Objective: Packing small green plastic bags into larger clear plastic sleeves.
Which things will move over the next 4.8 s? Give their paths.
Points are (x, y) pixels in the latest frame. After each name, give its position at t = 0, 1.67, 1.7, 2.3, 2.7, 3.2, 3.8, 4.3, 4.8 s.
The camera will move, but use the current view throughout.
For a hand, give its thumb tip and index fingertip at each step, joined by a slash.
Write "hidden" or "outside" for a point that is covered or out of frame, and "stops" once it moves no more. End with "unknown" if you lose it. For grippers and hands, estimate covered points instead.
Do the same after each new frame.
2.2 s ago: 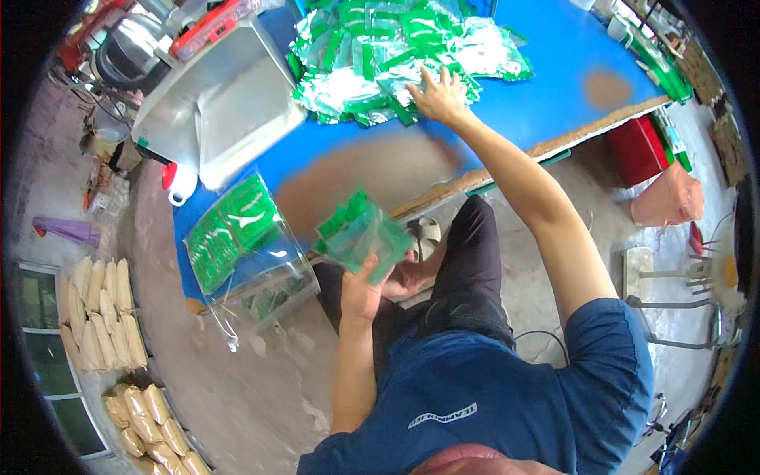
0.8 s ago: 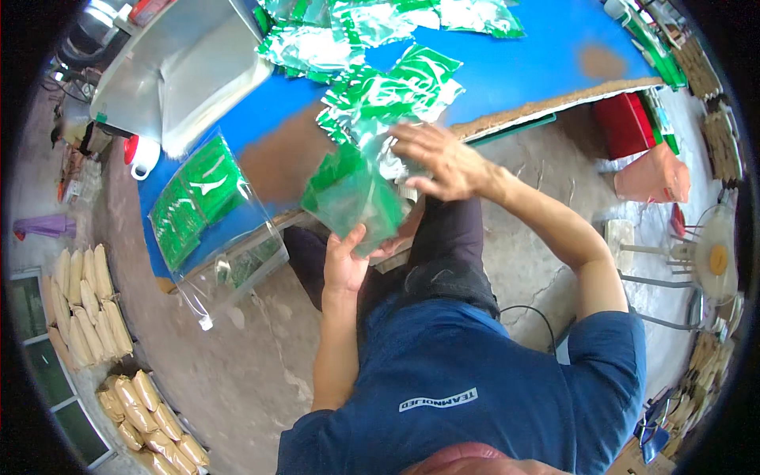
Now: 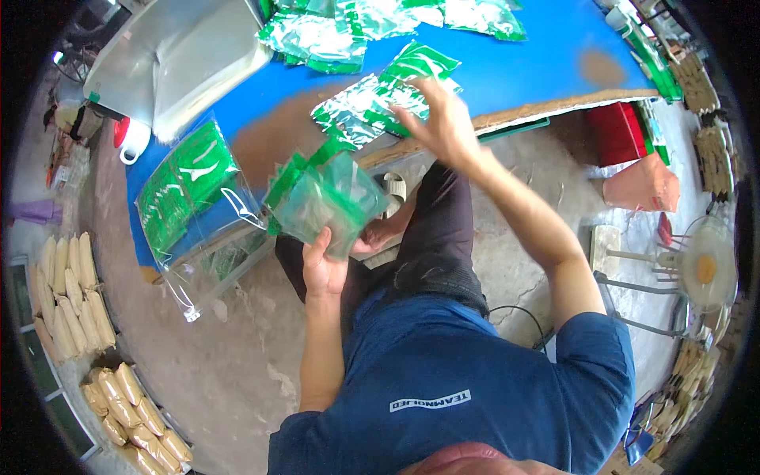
stack of small green-topped plastic bags: (324, 199) (283, 222) (281, 223) (293, 213) (304, 221) (295, 203) (284, 210) (296, 193) (298, 195)
left hand: (322, 232)/(322, 207) (301, 242)/(289, 216) (299, 243)/(287, 217) (303, 243)/(298, 213) (309, 256)/(305, 224) (307, 233)/(303, 207) (296, 245)/(291, 216) (303, 234)/(300, 212) (306, 234)/(305, 204)
right hand: (388, 114)/(404, 91) (340, 188)/(327, 173) (341, 193)/(329, 182) (342, 150)/(335, 122) (320, 121)/(324, 89) (291, 90)/(282, 82) (321, 184)/(300, 169) (316, 109)/(301, 96) (327, 145)/(338, 133)

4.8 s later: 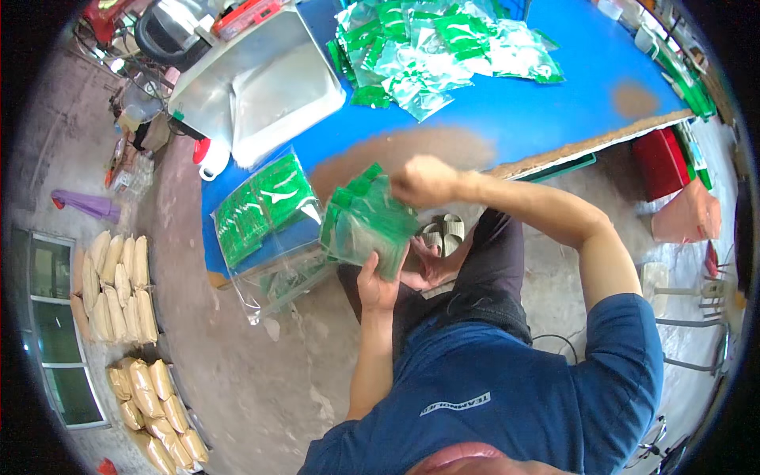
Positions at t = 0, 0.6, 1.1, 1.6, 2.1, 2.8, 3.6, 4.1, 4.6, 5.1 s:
stack of small green-topped plastic bags: (368, 222) (375, 227) (362, 237) (381, 241) (429, 261) (386, 236) (383, 240) (380, 252) (379, 241) (381, 245)
small green-topped plastic bag: hidden hidden (406, 144) (410, 160) (410, 160) (410, 160) (410, 160) (430, 160) hidden hidden
small green-topped plastic bag: hidden hidden (372, 109) (381, 115) (381, 115) (381, 115) (381, 115) (381, 115) (375, 142) hidden
small green-topped plastic bag: hidden hidden (458, 98) (458, 98) (458, 98) (458, 98) (458, 98) (458, 98) (458, 98) (414, 187)
heap of loose green plastic bags: (437, 45) (448, 32) (439, 53) stops
left hand: (372, 257)/(373, 231) (373, 256)/(378, 233) (358, 268)/(365, 248) (381, 275)/(381, 247) (408, 289)/(416, 253) (379, 273)/(398, 228) (374, 273)/(379, 246) (372, 287)/(383, 256) (370, 271)/(375, 245) (371, 280)/(384, 245)
right hand: (396, 180)/(406, 170) (436, 76)/(412, 58) (404, 131)/(401, 111) (451, 119)/(459, 112) (426, 199)/(418, 193) (448, 140)/(445, 134) (436, 198)/(427, 171) (436, 179)/(428, 155) (407, 165)/(395, 154) (448, 211)/(431, 183)

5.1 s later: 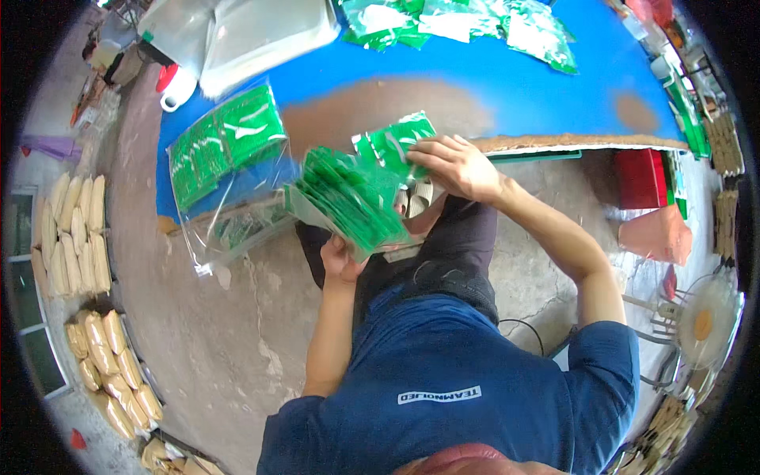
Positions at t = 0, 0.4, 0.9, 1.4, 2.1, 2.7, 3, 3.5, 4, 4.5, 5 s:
stack of small green-topped plastic bags: (347, 202) (343, 152) (351, 108) (337, 110) (346, 92) (359, 110) (351, 113) (360, 138) (359, 152) (370, 213) (349, 236)
left hand: (333, 240)/(349, 202) (347, 198)/(341, 162) (367, 154)/(329, 89) (351, 144)/(291, 85) (353, 135)/(328, 99) (371, 152)/(300, 90) (363, 148)/(311, 92) (376, 168)/(340, 111) (313, 157)/(316, 134) (323, 204)/(311, 175) (223, 224)/(223, 214)
right hand: (426, 174)/(413, 141) (388, 181)/(384, 113) (365, 152)/(379, 73) (357, 153)/(361, 86) (349, 117)/(348, 90) (372, 124)/(375, 76) (365, 117)/(374, 86) (386, 164)/(350, 94) (363, 187)/(369, 123) (370, 238)/(351, 183) (346, 216)/(339, 207)

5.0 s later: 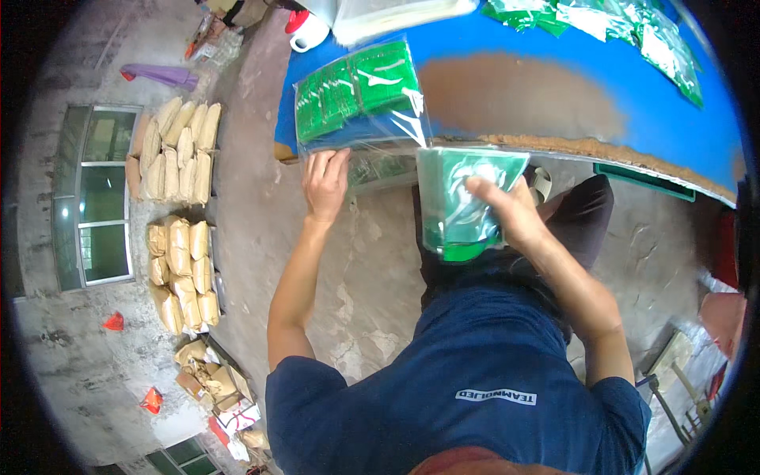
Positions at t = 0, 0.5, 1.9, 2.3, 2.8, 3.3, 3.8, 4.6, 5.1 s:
stack of small green-topped plastic bags: (467, 202) (416, 178) (366, 133) (403, 144) (402, 143) (410, 152) (412, 151) (398, 132) (399, 125)
large clear plastic sleeve of green bags: (360, 107) (387, 99) (412, 110) (439, 120) (431, 123) (437, 122) (439, 123) (450, 116) (449, 108)
left hand: (342, 160)/(345, 150) (377, 127)/(375, 120) (347, 95)/(358, 86) (387, 108)/(380, 93) (401, 85)/(392, 61) (409, 90)/(403, 57) (413, 82)/(411, 50) (387, 110)/(396, 75) (381, 100)/(385, 78)
right hand: (469, 181)/(464, 171) (405, 142)/(401, 142) (374, 90)/(363, 97) (450, 107)/(449, 133) (478, 68)/(486, 92) (469, 71)/(474, 78) (461, 62)/(475, 89) (419, 147)/(420, 159) (448, 144)/(442, 134)

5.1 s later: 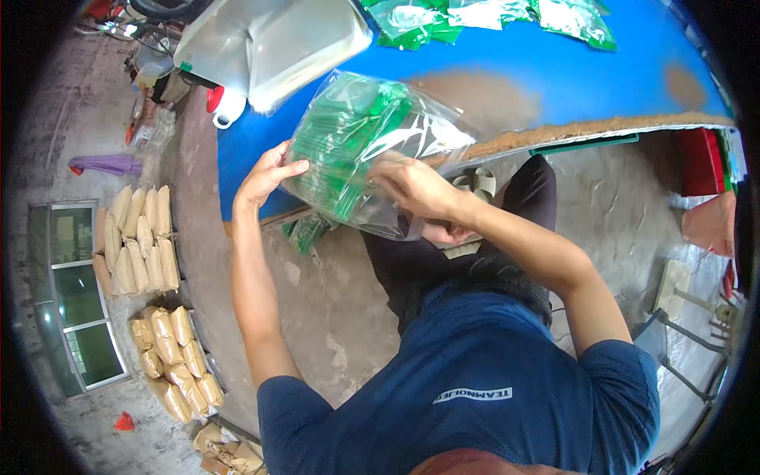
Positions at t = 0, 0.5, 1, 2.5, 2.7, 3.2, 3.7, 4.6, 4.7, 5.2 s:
large clear plastic sleeve of green bags: (368, 152) (378, 152) (372, 148) (371, 152) (355, 155) (299, 158) stops
heap of loose green plastic bags: (487, 14) (487, 14) (487, 14) outside outside (476, 19) (459, 51) stops
left hand: (307, 161)/(307, 137) (334, 113)/(340, 90) (323, 107)/(313, 78) (366, 168)/(354, 117) (344, 177)/(332, 127) (403, 136)/(380, 92) (440, 174)/(440, 176) (436, 190)/(438, 180) (448, 189)/(444, 178) (426, 186)/(450, 175)
right hand: (377, 186)/(369, 178) (397, 148)/(404, 102) (396, 185)/(385, 172) (411, 7)/outside (534, 2)/outside (463, 65)/(464, 29) (477, 194)/(468, 141) (459, 149)/(440, 133) (450, 94)/(434, 78) (491, 169)/(484, 156)

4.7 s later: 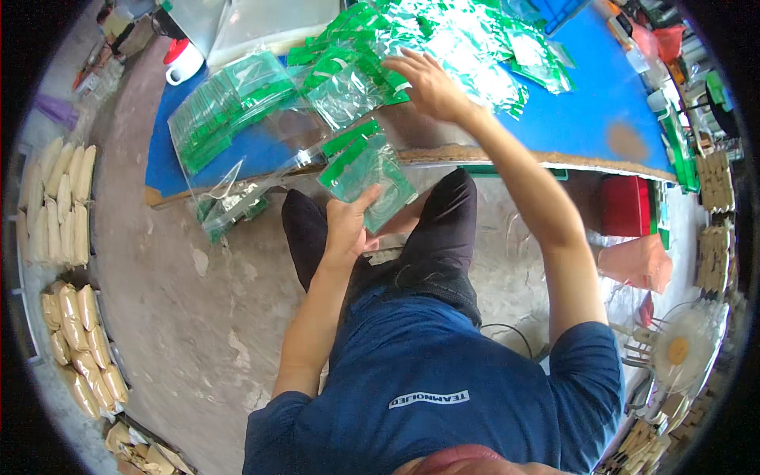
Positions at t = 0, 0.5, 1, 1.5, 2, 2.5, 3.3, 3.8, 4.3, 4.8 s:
stack of small green-topped plastic bags: (366, 173) (374, 179) (396, 218) (351, 194) (362, 237) (358, 174) (324, 182) (301, 199) (329, 178) (292, 203)
left hand: (378, 187)/(375, 177) (358, 181)/(382, 174) (390, 238)/(390, 222) (362, 219)/(358, 195) (343, 225)/(344, 208) (363, 203)/(358, 185) (336, 200)/(330, 182) (310, 233)/(307, 207) (323, 207)/(324, 184) (289, 238)/(295, 210)
right hand: (400, 99)/(389, 82) (426, 173)/(422, 159) (324, 91)/(330, 65) (376, 127)/(381, 78) (370, 181)/(357, 176) (389, 159)/(388, 137) (361, 146)/(354, 117) (396, 147)/(393, 129) (371, 171)/(369, 174) (391, 153)/(400, 138)

